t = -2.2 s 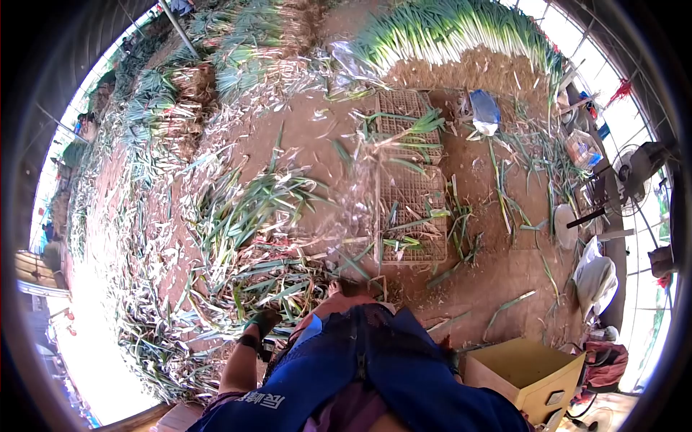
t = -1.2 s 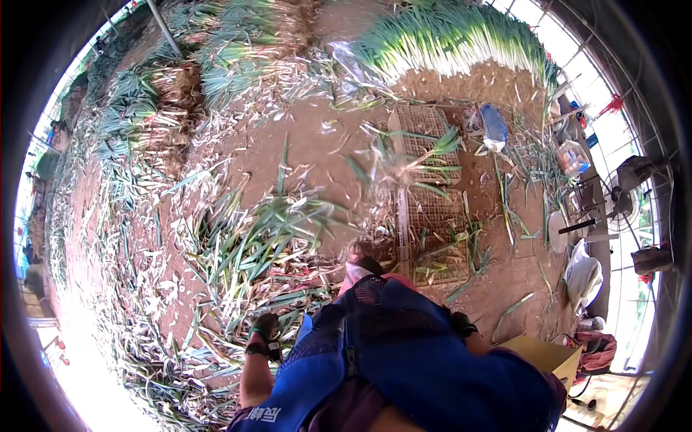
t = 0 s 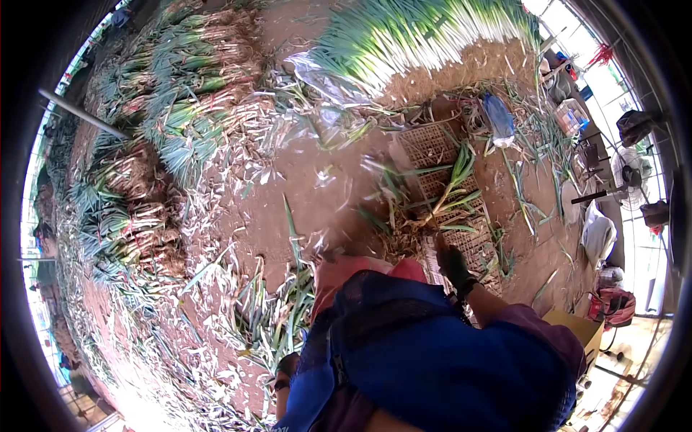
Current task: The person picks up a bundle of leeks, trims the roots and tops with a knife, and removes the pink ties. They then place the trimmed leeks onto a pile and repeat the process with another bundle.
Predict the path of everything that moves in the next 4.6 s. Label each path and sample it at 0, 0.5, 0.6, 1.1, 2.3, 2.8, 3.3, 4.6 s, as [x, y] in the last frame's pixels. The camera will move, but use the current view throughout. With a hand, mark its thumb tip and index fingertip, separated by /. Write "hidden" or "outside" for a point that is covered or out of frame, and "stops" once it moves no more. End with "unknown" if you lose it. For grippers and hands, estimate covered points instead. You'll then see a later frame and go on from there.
long-bladed knife: [437, 233] [411, 204] [403, 200] [333, 83] [158, 111] [117, 167] [123, 185] [123, 189]
leek bundle with bushy dark leaves: hidden [123, 228] [123, 228] [123, 228] [123, 228] [123, 228] [124, 227] [144, 237]
left hand: [296, 349]/[297, 353] [227, 268]/[230, 267] [227, 262]/[228, 268] [210, 227]/[209, 227] [112, 239]/[117, 243] [92, 238]/[95, 243] [94, 232]/[92, 236] [115, 238]/[116, 242]
right hand: [437, 248]/[441, 251] [403, 235]/[403, 238] [399, 226]/[398, 230] [344, 106]/[343, 110] [166, 133]/[167, 136] [123, 184]/[125, 186] [124, 203]/[125, 204] [121, 210]/[122, 211]

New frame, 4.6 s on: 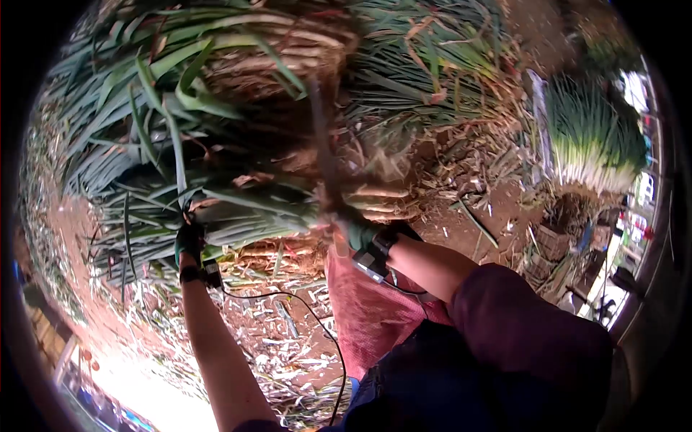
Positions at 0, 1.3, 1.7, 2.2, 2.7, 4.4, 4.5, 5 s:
long-bladed knife: [322, 140] [547, 319] [558, 327] [555, 333] [557, 335] [517, 343] stops
leek bundle with bushy dark leaves: [265, 211] [499, 283] [528, 284] [546, 288] [557, 295] [525, 318] stops
left hand: [201, 224]/[201, 231] [542, 301]/[540, 298] [571, 290]/[571, 289] [584, 292]/[584, 291] [587, 301]/[587, 301] [530, 332]/[530, 329] [529, 331]/[528, 328] [524, 329]/[523, 327]
right hand: [322, 216]/[321, 216] [529, 338]/[530, 336] [548, 337]/[545, 338] [550, 341]/[552, 337] [555, 339]/[556, 339] [519, 343]/[516, 342] [514, 347]/[510, 347] [517, 349]/[513, 350]

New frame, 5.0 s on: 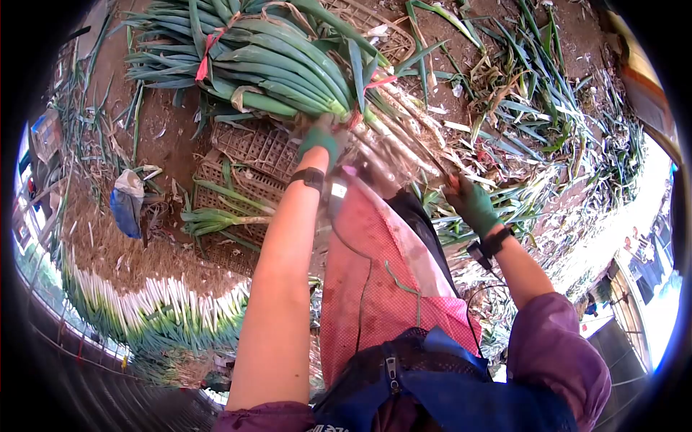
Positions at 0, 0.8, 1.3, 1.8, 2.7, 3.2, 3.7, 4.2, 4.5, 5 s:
long-bladed knife: [415, 138] [450, 166] [393, 126] [274, 68] [227, 58] [313, 95] [310, 236] [290, 284] [319, 328] [348, 368]
pink plastic ties: [364, 99] [347, 99] [263, 144] [168, 100] [193, 72] [184, 163] [293, 292] [390, 346] [423, 342] [437, 348]
left hand: [342, 130]/[335, 119] [349, 128]/[339, 128] [267, 155]/[272, 158] [171, 93]/[163, 85] [211, 76]/[204, 77] [191, 160]/[198, 159] [303, 303]/[303, 302] [392, 346]/[395, 344] [428, 343]/[432, 340] [442, 352]/[446, 348]
right hand: [448, 191]/[453, 180] [479, 252]/[485, 240] [440, 230]/[443, 215] [347, 141]/[353, 133] [257, 86]/[267, 92] [377, 187]/[376, 172] [370, 281]/[373, 276] [355, 298]/[357, 295] [354, 333]/[363, 337] [377, 370]/[379, 373]

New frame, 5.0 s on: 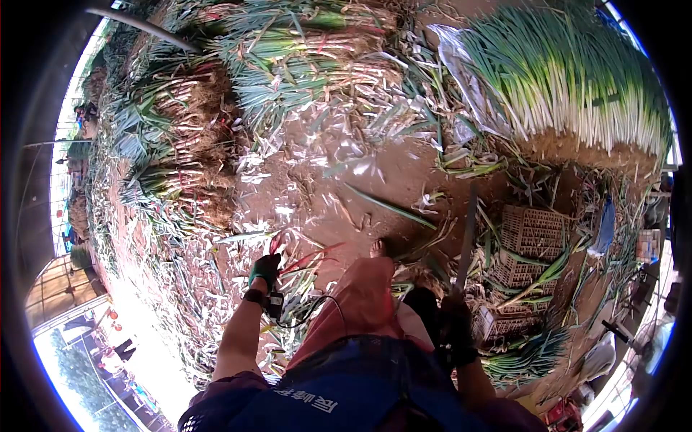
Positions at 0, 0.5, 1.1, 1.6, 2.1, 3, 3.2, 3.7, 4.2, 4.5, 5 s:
long-bladed knife: [468, 240] [448, 164] [324, 29] [319, 6] [333, 16] [310, 18] [301, 20] [319, 26] [377, 63] [460, 160] [511, 268]
leek bundle with thick light-green stalks: [308, 49] [308, 49] [308, 49] [308, 49] [294, 70] [288, 72] [282, 74] [305, 106] [308, 130] [347, 149] [427, 172]
pink plastic ties: [290, 254] [254, 151] [204, 129] [232, 43] [241, 45] [237, 50] [224, 57] [272, 54] [268, 72] [325, 57] [484, 89]
left hand: [282, 260]/[276, 262] [251, 168]/[251, 163] [202, 137]/[204, 141] [230, 52]/[231, 57] [251, 44]/[249, 48] [242, 55]/[242, 59] [232, 58]/[233, 61] [271, 63]/[272, 62] [263, 83]/[264, 86] [310, 73]/[322, 70] [474, 95]/[470, 99]
right hand: [446, 303]/[448, 310] [437, 202]/[435, 204] [324, 53]/[325, 55] [313, 25]/[316, 29] [322, 35]/[323, 37] [301, 35]/[302, 39] [290, 37]/[289, 40] [271, 61]/[275, 63] [329, 90]/[328, 95] [402, 184]/[398, 189] [462, 278]/[455, 277]

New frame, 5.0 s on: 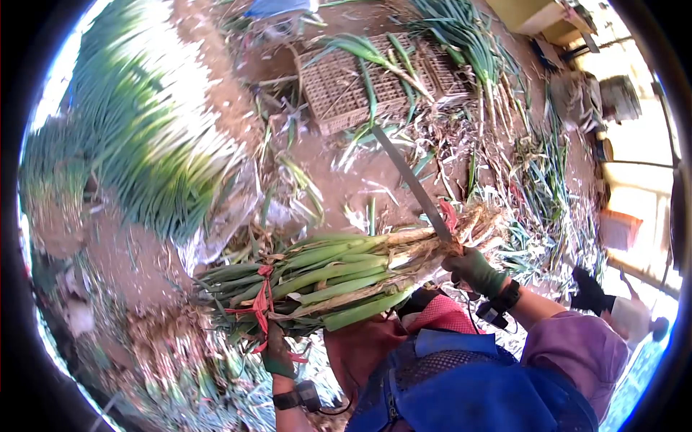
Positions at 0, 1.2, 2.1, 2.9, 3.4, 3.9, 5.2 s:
long-bladed knife: [414, 186] [504, 51] [467, 81] [525, 135] [506, 110] [502, 104] [438, 26]
leek bundle with thick light-green stalks: [346, 275] [425, 49] [429, 65] stops
pink plastic ties: [257, 313] outside [408, 79] [463, 87] [465, 84] [434, 79] [413, 20]
left hand: [273, 326]/[275, 318] outside [414, 82]/[414, 87] [465, 91]/[459, 90] [467, 89]/[458, 86] [439, 85]/[442, 90] [413, 22]/[409, 20]
right hand: [448, 263]/[448, 267] [496, 80]/[496, 80] [473, 116]/[475, 117] [523, 134]/[526, 138] [505, 114]/[507, 116] [520, 128]/[523, 131] [438, 30]/[441, 38]

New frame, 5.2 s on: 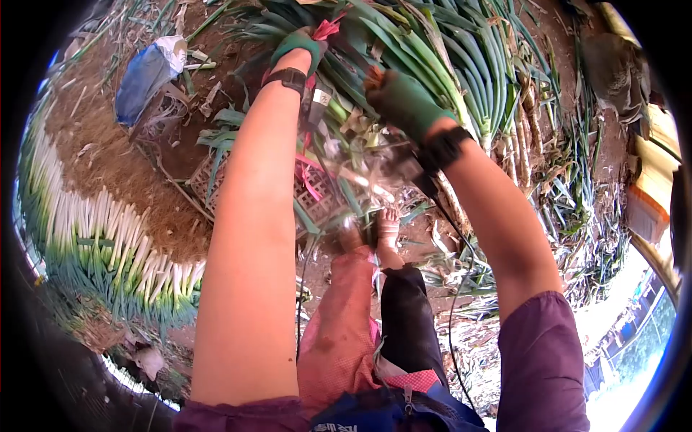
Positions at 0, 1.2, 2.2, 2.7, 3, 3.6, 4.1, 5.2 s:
long-bladed knife: [370, 67] [355, 64] [434, 84] [387, 198] [209, 220] [168, 405] [279, 385] [290, 408]
pink plastic ties: [322, 32] [318, 43] [283, 136] [109, 246] [125, 348] [226, 415] [332, 411] [366, 418]
left hand: [322, 41]/[315, 35] [324, 52]/[318, 51] [283, 125]/[288, 120] [70, 222]/[78, 219] [100, 333]/[111, 316] [229, 419]/[227, 404] [341, 415]/[337, 409] [367, 419]/[366, 416]
right hand: [372, 88]/[383, 102] [360, 88]/[372, 88] [466, 178]/[467, 163] [433, 306]/[436, 295] [342, 368]/[337, 347] [238, 429]/[226, 417] [313, 400]/[318, 394] [310, 415]/[312, 415]

